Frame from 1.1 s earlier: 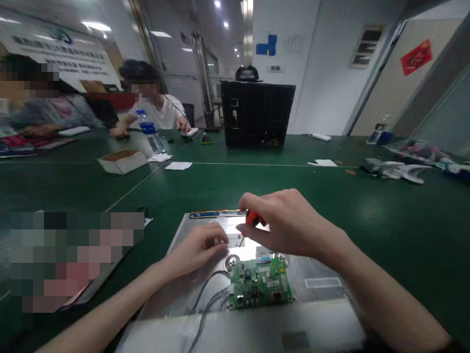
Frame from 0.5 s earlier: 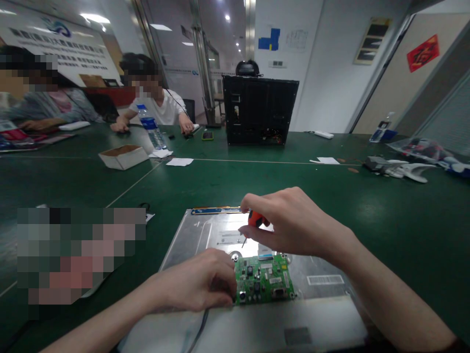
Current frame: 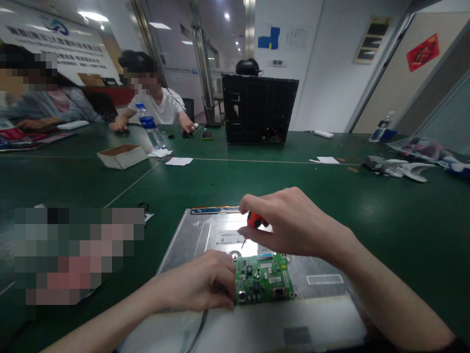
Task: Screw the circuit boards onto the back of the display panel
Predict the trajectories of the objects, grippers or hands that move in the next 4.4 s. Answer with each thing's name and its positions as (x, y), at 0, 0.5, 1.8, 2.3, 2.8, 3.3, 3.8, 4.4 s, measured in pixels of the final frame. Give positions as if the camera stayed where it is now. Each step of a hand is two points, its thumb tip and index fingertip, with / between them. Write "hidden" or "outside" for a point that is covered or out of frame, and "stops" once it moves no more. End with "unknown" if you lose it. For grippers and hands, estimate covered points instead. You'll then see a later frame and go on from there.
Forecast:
orange and black screwdriver: (253, 224) (255, 235) (236, 281) (235, 284) (235, 283) (237, 282) stops
left hand: (239, 311)/(235, 316) (229, 306)/(236, 314) (227, 302)/(229, 306) (231, 302)/(229, 299) (232, 303)/(225, 299) (226, 301)/(223, 304) stops
right hand: (242, 231)/(246, 219) (244, 249)/(243, 236) (241, 298)/(235, 286) (240, 300)/(234, 285) (235, 297)/(235, 283) (234, 295)/(234, 283) (244, 292)/(240, 283) (246, 298)/(242, 283)

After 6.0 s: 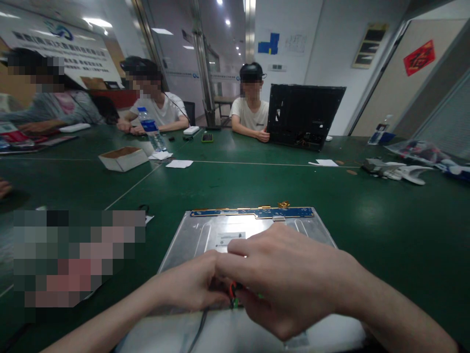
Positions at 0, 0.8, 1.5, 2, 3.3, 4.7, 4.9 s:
right hand: (247, 300)/(234, 287) (252, 302)/(234, 290) (237, 299)/(234, 288) (233, 304)/(232, 292) (242, 298)/(233, 293) (245, 299)/(237, 288) (246, 293)/(237, 288)

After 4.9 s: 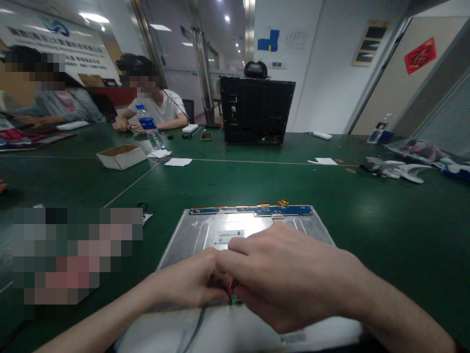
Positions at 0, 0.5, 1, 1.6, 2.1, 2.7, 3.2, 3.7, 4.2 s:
right hand: (244, 290)/(235, 285) (250, 291)/(235, 286) (250, 297)/(235, 287) (248, 299)/(231, 292) (249, 307)/(233, 289) (248, 302)/(234, 289) (229, 305)/(232, 286) (251, 308)/(235, 298) (237, 302)/(236, 289)

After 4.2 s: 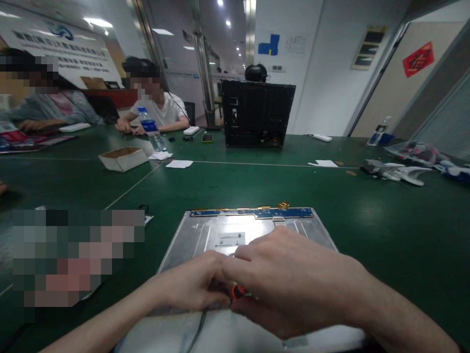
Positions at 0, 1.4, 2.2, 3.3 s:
right hand: (239, 306)/(237, 292) (240, 290)/(235, 284) (234, 307)/(236, 285) (236, 300)/(241, 280)

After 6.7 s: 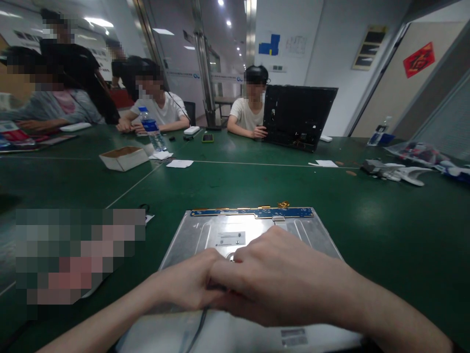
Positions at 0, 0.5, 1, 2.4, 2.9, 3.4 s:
right hand: (219, 306)/(224, 288) (221, 309)/(226, 288) (222, 301)/(227, 283) (220, 315)/(226, 290) (227, 307)/(227, 290) (233, 303)/(229, 290)

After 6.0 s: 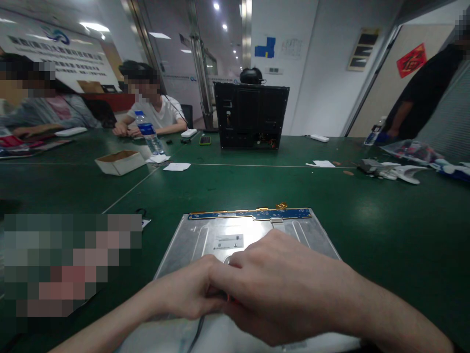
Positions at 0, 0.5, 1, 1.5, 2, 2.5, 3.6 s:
right hand: (232, 307)/(225, 295) (227, 308)/(228, 295) (227, 304)/(226, 291) (229, 315)/(224, 291) (226, 315)/(230, 293) (229, 303)/(230, 290) (232, 309)/(228, 293)

